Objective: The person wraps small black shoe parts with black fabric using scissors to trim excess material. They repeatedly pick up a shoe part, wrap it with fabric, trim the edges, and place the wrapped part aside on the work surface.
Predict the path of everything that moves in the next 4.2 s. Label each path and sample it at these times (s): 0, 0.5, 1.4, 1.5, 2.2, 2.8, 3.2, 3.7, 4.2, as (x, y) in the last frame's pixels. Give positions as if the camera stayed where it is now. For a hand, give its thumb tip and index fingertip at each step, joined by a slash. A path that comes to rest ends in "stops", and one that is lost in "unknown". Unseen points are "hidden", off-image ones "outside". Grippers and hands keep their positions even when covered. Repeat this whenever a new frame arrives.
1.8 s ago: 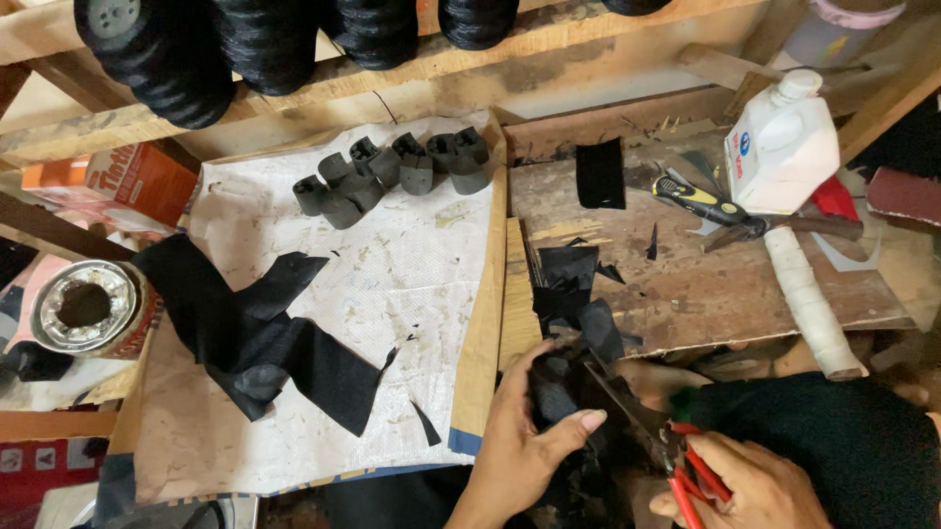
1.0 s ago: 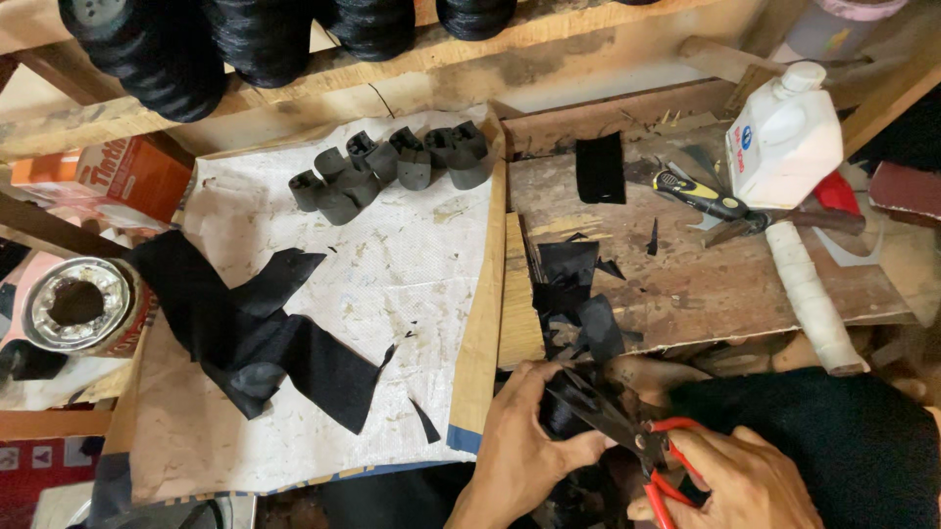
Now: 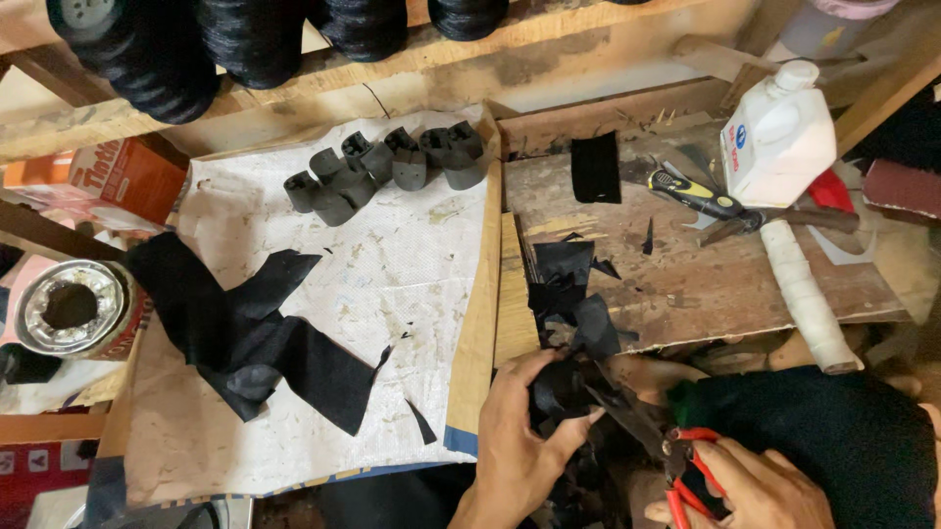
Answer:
red-handled scissors: (669, 445) (637, 434) (662, 443) (662, 444) (672, 449) (670, 449) (668, 448) (675, 461) (662, 447)
heel block wrapped in black fabric: (560, 391) (576, 410) (576, 407) (575, 408) (562, 402) (562, 397) (560, 396) (555, 386) (569, 399)
left hand: (588, 415)/(556, 358) (600, 433)/(563, 381) (600, 437)/(569, 368) (601, 442)/(573, 371) (584, 435)/(564, 361) (585, 426)/(567, 367) (583, 426)/(572, 372) (551, 403)/(557, 360) (569, 413)/(576, 376)
right hand: (664, 507)/(687, 439) (633, 501)/(655, 430) (670, 499)/(686, 440) (669, 500)/(685, 440) (681, 498)/(689, 451) (679, 497)/(683, 441) (681, 496)/(683, 445) (680, 512)/(685, 458) (668, 513)/(675, 439)

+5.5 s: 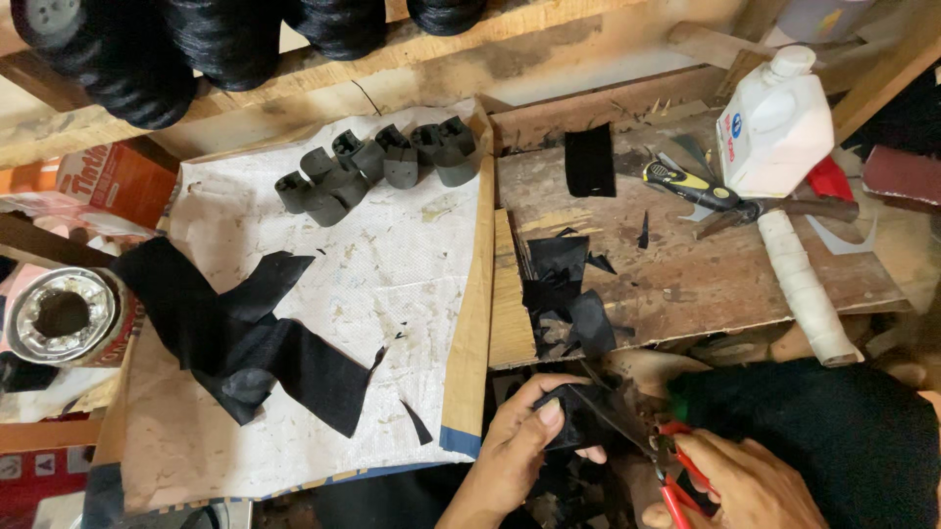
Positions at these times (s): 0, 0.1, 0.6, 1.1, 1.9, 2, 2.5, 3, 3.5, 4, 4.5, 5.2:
red-handled scissors: (657, 448) (658, 446) (667, 464) (684, 458) (620, 257) (616, 255) (621, 241) stops
heel block wrapped in black fabric: (575, 417) (579, 419) (570, 426) (562, 426) (557, 418) (545, 394) (545, 302) (528, 282) (511, 299) (541, 298) (563, 280) (555, 285)
left hand: (555, 408)/(588, 393) (561, 413)/(590, 396) (545, 397)/(589, 414) (536, 386)/(586, 406) (547, 415)/(567, 392) (533, 397)/(548, 365) (548, 320)/(534, 272) (537, 285)/(520, 247) (488, 285)/(505, 236) (532, 297)/(529, 250) (563, 301)/(544, 236) (520, 299)/(532, 249)
right hand: (651, 506)/(664, 431) (658, 506)/(671, 435) (681, 513)/(679, 458) (702, 501)/(714, 437) (625, 302)/(647, 267) (603, 291)/(623, 258) (576, 311)/(571, 276) (566, 280)/(561, 267) (554, 260)/(529, 266) (561, 265)/(526, 279) (597, 265)/(551, 253) (553, 311)/(543, 248)

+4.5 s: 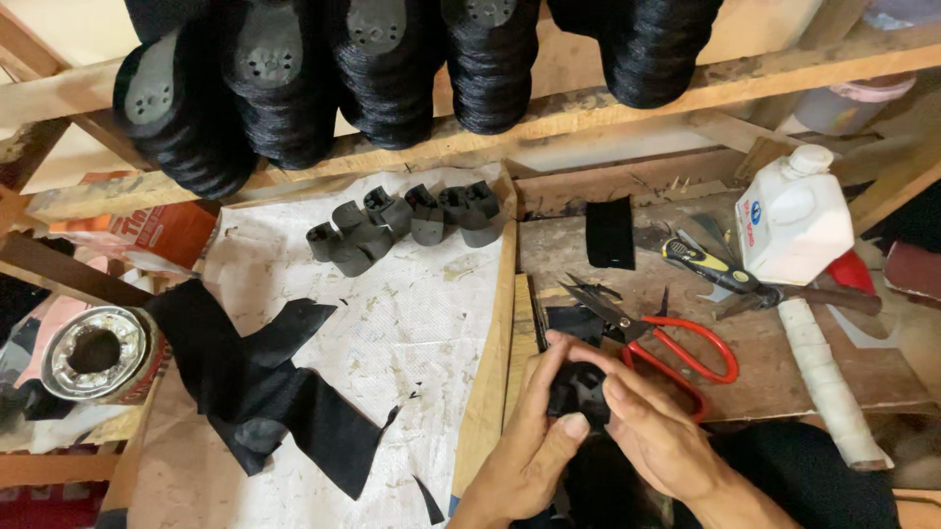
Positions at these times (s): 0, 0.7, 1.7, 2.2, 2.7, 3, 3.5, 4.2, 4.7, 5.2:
heel block wrapped in black fabric: (579, 392) (571, 395) (557, 405) (559, 397) (571, 401) (565, 409) (562, 419) (558, 404) (567, 403) (572, 406)
left hand: (580, 422)/(562, 345) (534, 410)/(549, 353) (566, 421)/(555, 360) (545, 424)/(538, 345) (583, 436)/(549, 359) (572, 443)/(550, 365) (572, 459)/(554, 373) (543, 410)/(551, 368) (593, 448)/(555, 369) (596, 444)/(563, 375)
right hand: (616, 380)/(568, 356) (568, 424)/(560, 352) (560, 427)/(563, 366) (552, 416)/(568, 358) (603, 382)/(575, 385) (589, 390)/(558, 406) (582, 403)/(566, 411) (579, 402)/(559, 394) (595, 390)/(570, 402) (595, 386)/(573, 401)

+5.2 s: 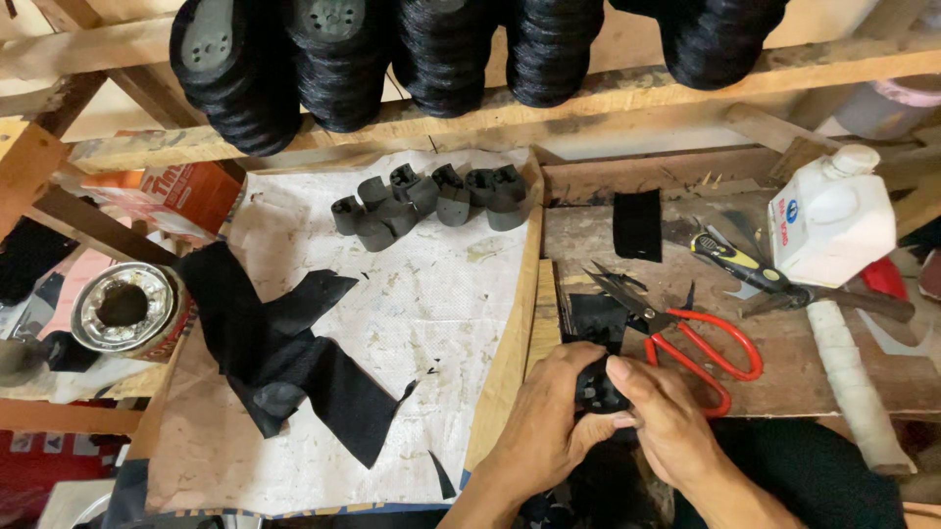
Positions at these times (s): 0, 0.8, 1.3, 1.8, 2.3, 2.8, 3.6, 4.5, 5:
heel block wrapped in black fabric: (600, 386) (604, 372) outside hidden hidden hidden hidden hidden hidden
black fabric strip: (332, 385) (332, 385) (332, 385) (332, 385) (332, 385) (336, 377) (133, 246) (569, 450) (575, 390)
left hand: (627, 422)/(596, 352) (613, 445)/(572, 330) (555, 354)/(528, 302) (576, 368)/(545, 315) (526, 375)/(499, 321) (322, 319)/(308, 303) (2, 260)/(53, 193) (563, 399)/(568, 363) (566, 381)/(575, 369)
right hand: (623, 369)/(598, 384) (638, 370)/(602, 362) outside/(909, 508) outside (691, 468)/(683, 439) (580, 332)/(574, 317) (591, 378)/(581, 357) outside (689, 389)/(706, 346)

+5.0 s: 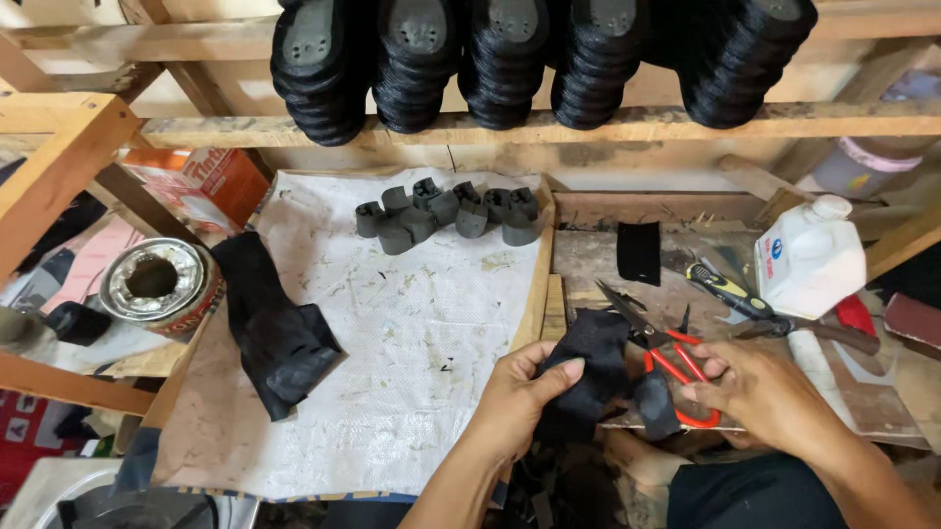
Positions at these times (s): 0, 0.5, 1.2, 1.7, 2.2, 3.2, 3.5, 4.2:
red-handled scissors: (657, 339) (695, 419) (685, 470) (687, 471) (690, 476) (688, 448) (668, 456) (635, 448)
black fabric strip: (582, 379) (556, 389) (585, 422) (583, 429) (588, 429) (602, 435) (582, 399) (588, 403)
left hand: (579, 364)/(586, 356) (552, 363)/(562, 366) (581, 391)/(589, 396) (588, 394)/(592, 399) (586, 394)/(590, 397) (600, 404)/(603, 408) (573, 374)/(568, 339) (582, 380)/(583, 345)
right hand: (683, 390)/(699, 354) (717, 463)/(707, 445) (698, 518)/(679, 490) (692, 519)/(674, 486) (698, 524)/(691, 504) (696, 481)/(685, 483) (685, 492)/(654, 480) (637, 490)/(623, 464)

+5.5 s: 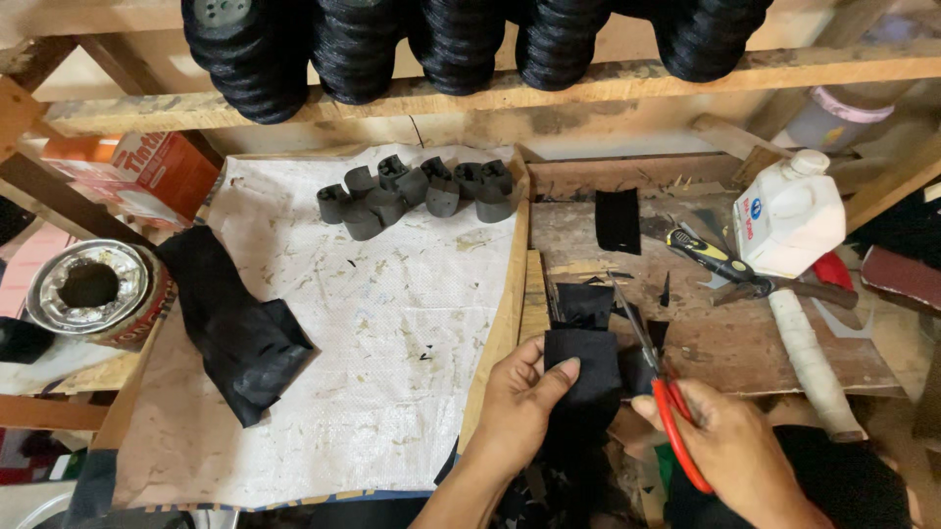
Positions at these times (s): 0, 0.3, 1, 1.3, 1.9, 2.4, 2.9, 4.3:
red-handled scissors: (657, 376) (669, 321) (672, 294) stops
black fabric strip: (582, 388) (580, 378) (588, 327) (589, 334) (585, 341) (591, 364) (602, 361) (604, 360)
gray heel block: (494, 203) (494, 203) (494, 203) (502, 195) (472, 203) (501, 305) (535, 327) (547, 338)
left hand: (577, 364)/(585, 346) (573, 358)/(578, 344) (537, 276)/(528, 253) (528, 205)/(499, 168) (524, 191)/(481, 168) (519, 292)/(513, 266) (557, 335)/(554, 280) (566, 349)/(561, 293)
right hand: (643, 405)/(651, 403) (674, 358)/(706, 345) (594, 291)/(595, 289) (590, 293)/(587, 290) (583, 302)/(577, 297) (592, 335)/(583, 331) (590, 332)/(587, 331) (594, 327)/(596, 327)

